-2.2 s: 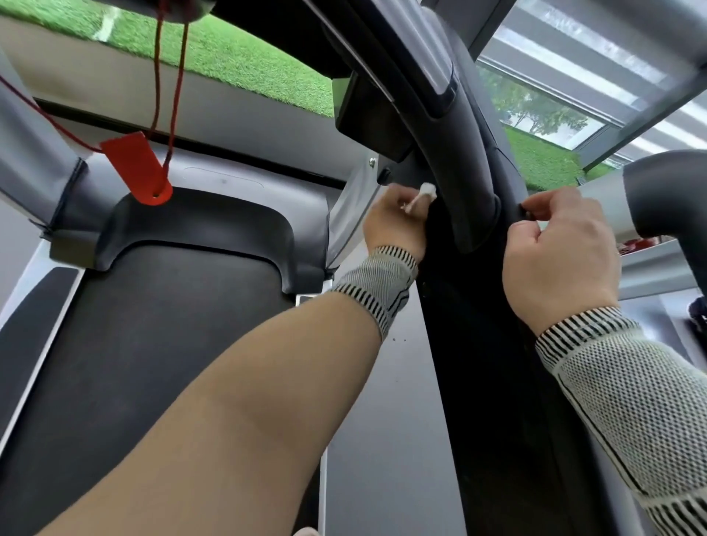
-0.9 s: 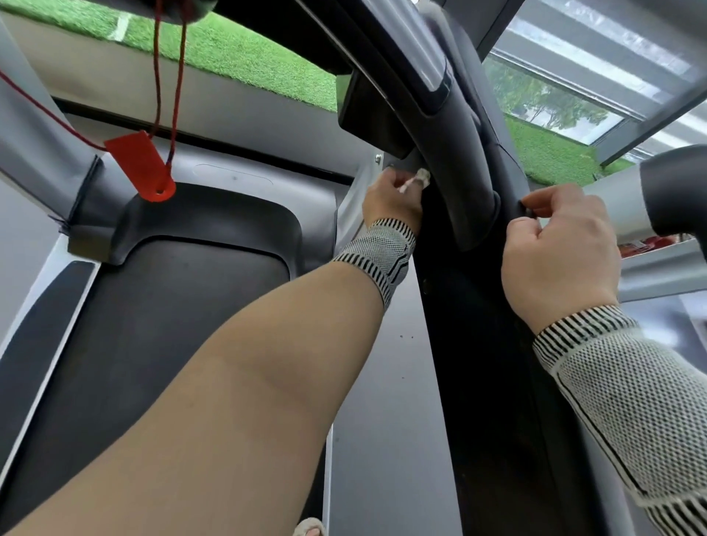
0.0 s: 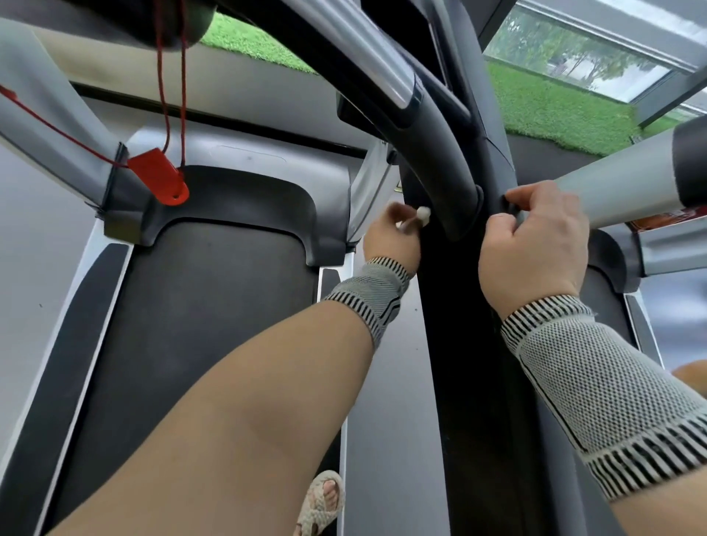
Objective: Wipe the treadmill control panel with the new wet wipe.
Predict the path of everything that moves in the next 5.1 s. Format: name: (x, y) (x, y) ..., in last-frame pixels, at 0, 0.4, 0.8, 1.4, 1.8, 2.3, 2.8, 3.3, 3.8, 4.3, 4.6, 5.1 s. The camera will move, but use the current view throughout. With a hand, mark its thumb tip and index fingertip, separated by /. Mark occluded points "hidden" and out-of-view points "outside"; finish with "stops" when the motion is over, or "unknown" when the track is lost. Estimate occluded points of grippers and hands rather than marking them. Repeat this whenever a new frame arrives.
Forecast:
small crumpled white wet wipe: (420, 217) (424, 218) (412, 216) (414, 215) (424, 219) (406, 204) (415, 199) (389, 244) (457, 212) (549, 152) (470, 140) (458, 153)
left hand: (421, 217)/(420, 222) (412, 220)/(423, 221) (403, 217)/(409, 217) (408, 210)/(414, 213) (422, 218)/(427, 220) (403, 203)/(407, 202) (399, 205)/(415, 202) (379, 239)/(385, 236) (449, 225)/(447, 218) (418, 181)/(481, 178) (435, 190)/(479, 195) (390, 214)/(418, 209)
right hand: (510, 209)/(511, 191) (511, 208)/(512, 189) (511, 207)/(512, 189) (510, 206)/(511, 190) (509, 206)/(511, 190) (508, 207)/(511, 190) (508, 207)/(511, 189) (507, 210)/(510, 193) (457, 221)/(464, 204) (553, 142)/(564, 101) (472, 122)/(464, 123) (460, 126)/(456, 127)

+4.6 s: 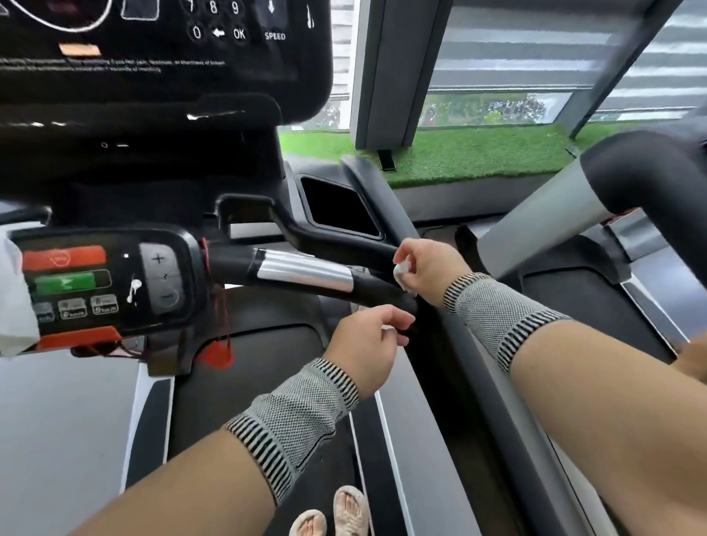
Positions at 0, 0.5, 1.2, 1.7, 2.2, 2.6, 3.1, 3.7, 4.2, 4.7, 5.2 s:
small crumpled white wet wipe: (402, 272) (399, 277) (407, 275) (409, 266) (439, 296) (430, 305) (407, 294) (230, 370) outside hidden hidden
left hand: (385, 324)/(412, 320) (367, 332)/(386, 318) (382, 247)/(377, 246) (386, 258)/(384, 254) (388, 255)/(390, 255) (392, 264)/(398, 255) (399, 275)/(404, 258) (224, 377)/(220, 342) outside unknown
right hand: (399, 263)/(396, 262) (394, 263)/(393, 260) (404, 264)/(393, 270) (405, 257)/(395, 258) (447, 278)/(433, 286) (434, 293)/(425, 296) (415, 292)/(410, 292) (228, 355)/(240, 359) outside unknown

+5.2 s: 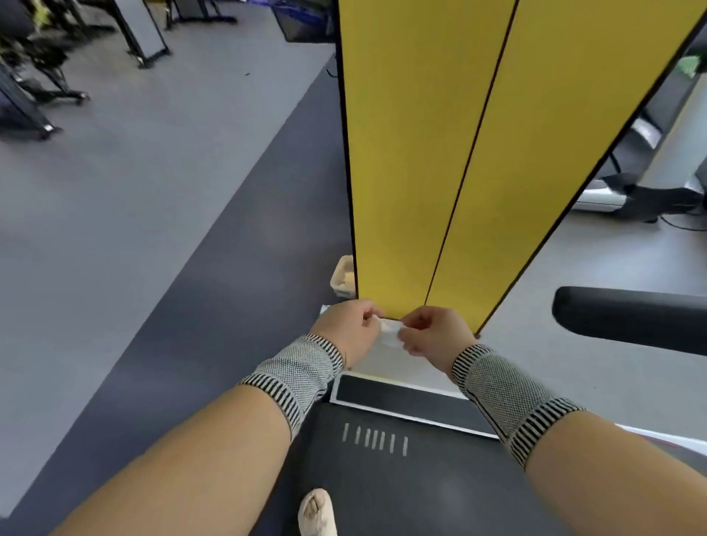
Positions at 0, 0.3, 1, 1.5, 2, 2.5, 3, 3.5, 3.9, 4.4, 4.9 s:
small crumpled white wet wipe: (390, 333) (334, 287) (324, 240) (318, 232) hidden hidden hidden hidden hidden hidden hidden
left hand: (376, 315)/(383, 314) (332, 270)/(332, 275) (323, 234)/(322, 233) (298, 236)/(307, 230) (311, 238)/(321, 234) (390, 270)/(404, 267) (603, 339)/(633, 349) outside outside unknown
right hand: (401, 332)/(403, 329) (340, 284)/(343, 284) (324, 241)/(327, 240) (315, 237)/(322, 232) (322, 245)/(330, 237) (393, 282)/(410, 276) (624, 368)/(655, 358) outside unknown

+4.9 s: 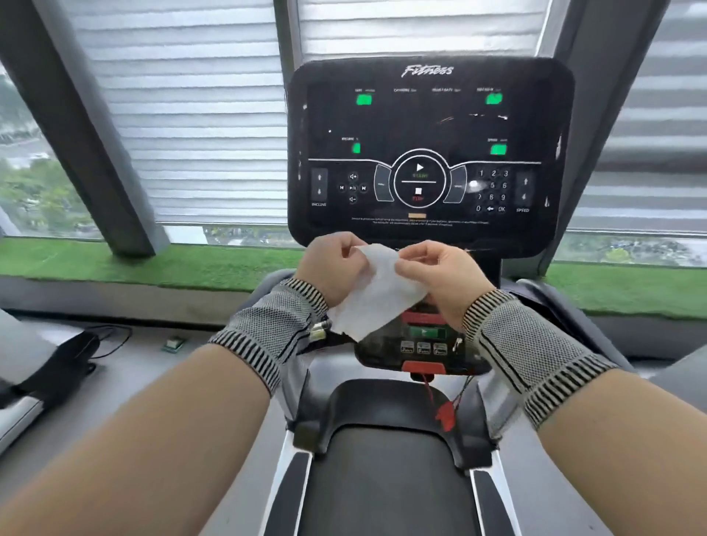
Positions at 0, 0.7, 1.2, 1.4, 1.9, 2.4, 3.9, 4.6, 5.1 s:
fresh white wet wipe sheet: (373, 292) (374, 271) (387, 259) (399, 281) (395, 257) (398, 280) (402, 278) (417, 302) (435, 302)
left hand: (360, 251)/(370, 258) (337, 233)/(344, 255) (337, 221)/(348, 245) (355, 260)/(356, 263) (321, 244)/(330, 237) (369, 280)/(370, 270) (405, 268)/(410, 274) (354, 314)/(364, 298) (356, 313)/(362, 304)
right hand: (393, 265)/(396, 262) (409, 242)/(395, 244) (433, 231)/(429, 253) (427, 255)/(428, 261) (464, 235)/(451, 247) (436, 262)/(435, 257) (398, 272)/(400, 278) (428, 305)/(414, 303) (441, 298)/(441, 310)

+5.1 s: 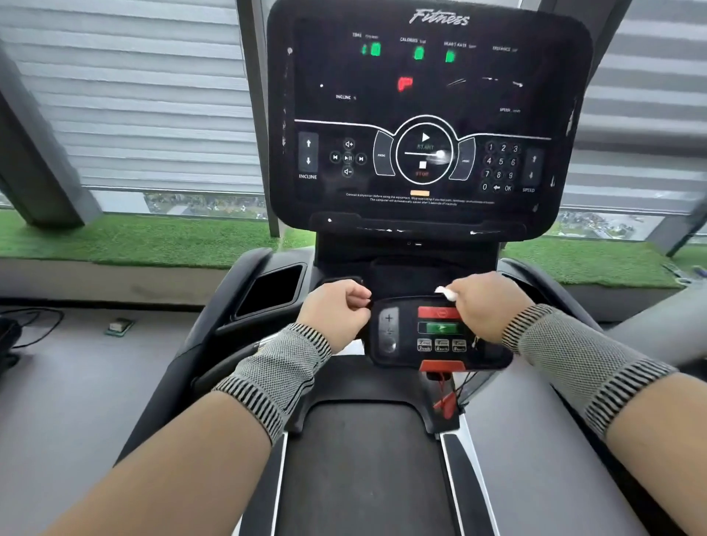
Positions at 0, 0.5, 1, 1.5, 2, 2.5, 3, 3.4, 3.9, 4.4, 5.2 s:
fresh white wet wipe sheet: (446, 293) (380, 297) (379, 298) (362, 307) (402, 297) (357, 295) (411, 292) (422, 293) (406, 295) (428, 286) (462, 291)
left hand: (365, 309)/(370, 298) (331, 302)/(348, 295) (343, 294)/(351, 288) (339, 291)/(351, 284) (358, 294)/(374, 285) (337, 286)/(357, 283) (360, 290)/(376, 287) (365, 291)/(387, 285) (384, 287)/(405, 284) (391, 278)/(415, 277) (435, 282)/(454, 289)
right hand: (462, 291)/(458, 303) (398, 289)/(371, 303) (389, 287)/(370, 303) (375, 293)/(348, 307) (411, 296)/(400, 310) (360, 294)/(348, 304) (417, 296)/(407, 306) (423, 291)/(424, 312) (417, 292)/(408, 308) (447, 292)/(416, 290) (470, 289)/(449, 302)

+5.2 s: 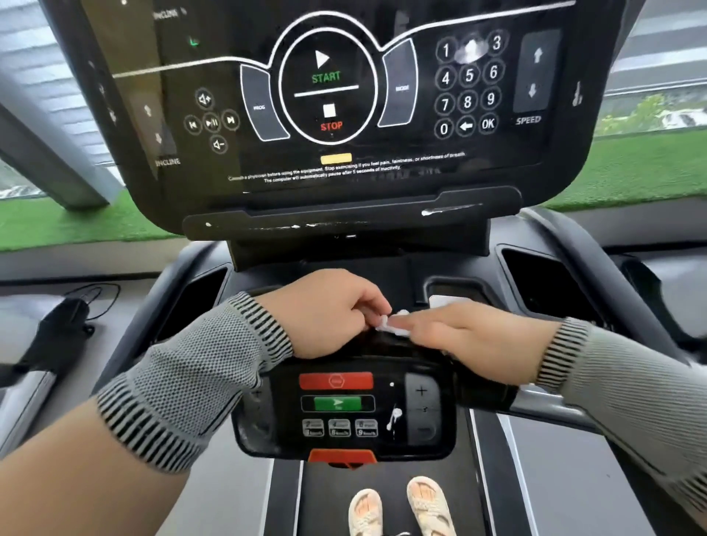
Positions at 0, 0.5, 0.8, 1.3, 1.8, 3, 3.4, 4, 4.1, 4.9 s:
fresh white wet wipe sheet: (394, 324) (406, 320) (414, 328) (433, 334) (446, 356) hidden (451, 422) (436, 441) (438, 451) (386, 460)
left hand: (353, 311)/(392, 311) (391, 309)/(411, 310) (401, 306)/(414, 306) (433, 320)/(440, 321) (424, 377)/(455, 342) (422, 488)/(448, 424) outside/(424, 477) (335, 515)/(380, 466) (335, 510)/(373, 463) (312, 528)/(336, 464)
right hand: (398, 328)/(379, 337) (401, 315)/(434, 345) (418, 327)/(437, 355) (436, 333)/(429, 335) (466, 357)/(432, 338) (456, 391)/(439, 375) (469, 433)/(458, 404) (457, 442)/(450, 398) (453, 441)/(447, 412) (459, 425)/(391, 401)

